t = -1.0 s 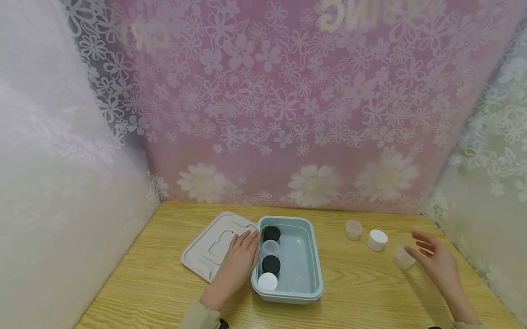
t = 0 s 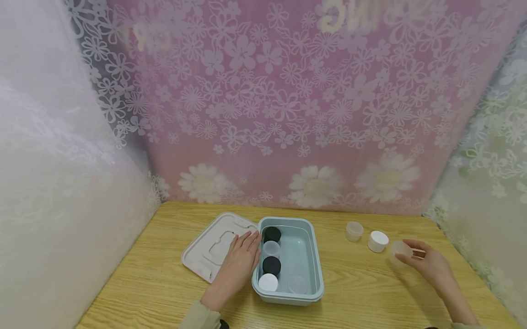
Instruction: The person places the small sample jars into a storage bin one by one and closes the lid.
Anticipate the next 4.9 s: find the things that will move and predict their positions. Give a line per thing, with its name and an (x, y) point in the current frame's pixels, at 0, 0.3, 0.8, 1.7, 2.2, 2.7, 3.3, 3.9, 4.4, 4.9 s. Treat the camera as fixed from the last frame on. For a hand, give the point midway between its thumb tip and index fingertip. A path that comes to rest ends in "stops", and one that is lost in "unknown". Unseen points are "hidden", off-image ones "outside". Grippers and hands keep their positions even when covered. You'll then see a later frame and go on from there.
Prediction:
small clear plastic jar: (401, 253) (388, 246) (365, 242) (323, 233) (303, 244) (299, 256) (297, 264) stops
right hand: (404, 245) (392, 241) (369, 237) (326, 229) (308, 241) (303, 254) (301, 264) (300, 265) (306, 235) (333, 223)

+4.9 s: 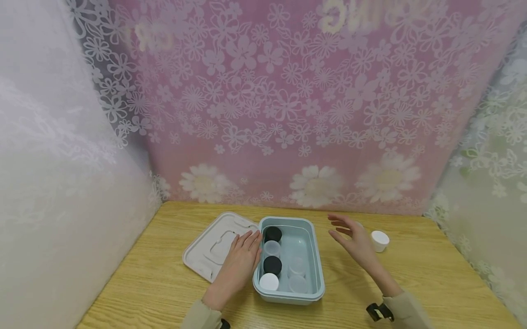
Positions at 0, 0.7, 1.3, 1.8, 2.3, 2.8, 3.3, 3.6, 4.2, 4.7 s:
small jar with white cap: (380, 240) (380, 240) (379, 241) (378, 240) (372, 236) (358, 229) (337, 225) (325, 225) (304, 230) (296, 241)
right hand: (334, 223) (380, 222) (387, 236) (384, 237) (377, 233) (364, 226) (343, 222) (330, 223) (308, 229) (302, 238)

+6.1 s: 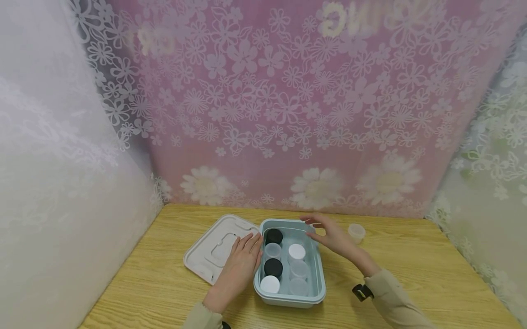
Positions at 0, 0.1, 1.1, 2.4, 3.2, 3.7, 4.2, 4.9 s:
small clear plastic jar: (357, 233) (357, 233) (357, 233) (343, 222) (316, 218) (303, 228) (301, 232) (297, 235)
right hand: (309, 225) (311, 222) (355, 217) (345, 218) (320, 214) (306, 226) (304, 231) (301, 234)

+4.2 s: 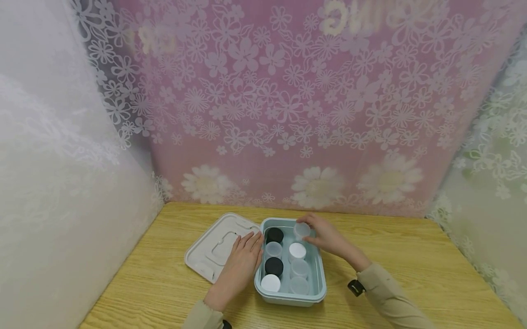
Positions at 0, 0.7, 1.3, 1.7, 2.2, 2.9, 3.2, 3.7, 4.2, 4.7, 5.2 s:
white plastic bin lid: (223, 248) (223, 248) (223, 248) (223, 248) (223, 248) (223, 248) (223, 248) (223, 248) (225, 249) (212, 255) (208, 262)
right hand: (305, 230) (302, 233) (302, 235) (300, 238) (301, 236) (306, 222) (299, 223) (272, 234) (242, 245) (227, 262) (234, 267)

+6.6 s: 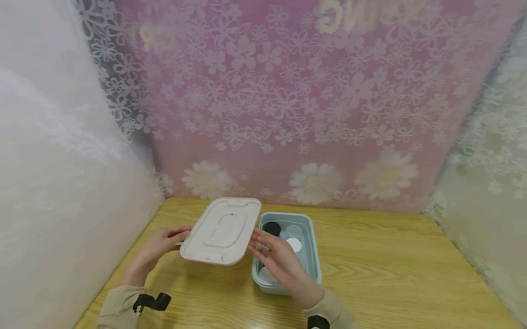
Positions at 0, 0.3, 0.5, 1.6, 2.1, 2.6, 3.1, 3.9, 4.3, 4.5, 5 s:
white plastic bin lid: (223, 229) (239, 221) (253, 218) (285, 220) (286, 215) (288, 208) (287, 205) (286, 207) (285, 222) (284, 225) (283, 226)
left hand: (199, 229) (215, 223) (228, 220) (259, 222) (261, 219) (261, 216) (261, 217) (260, 218) (261, 216) (260, 214) (258, 212)
right hand: (261, 230) (278, 223) (292, 221) (321, 218) (322, 214) (323, 213) (325, 212) (324, 214) (325, 220) (323, 223) (321, 218)

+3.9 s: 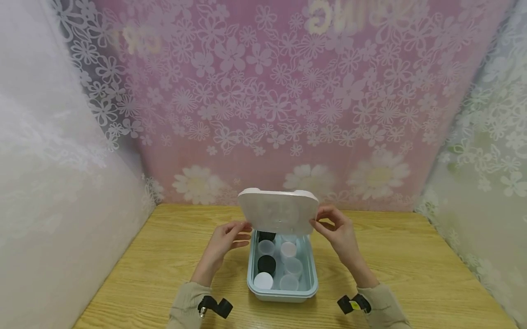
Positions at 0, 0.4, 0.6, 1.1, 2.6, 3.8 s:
white plastic bin lid: (279, 211) (279, 226) (277, 230) (277, 231) (281, 249) (282, 253)
left hand: (253, 223) (254, 220) (253, 218) (251, 217) (257, 232) (256, 238)
right hand: (318, 218) (319, 224) (317, 227) (315, 222) (315, 229) (314, 236)

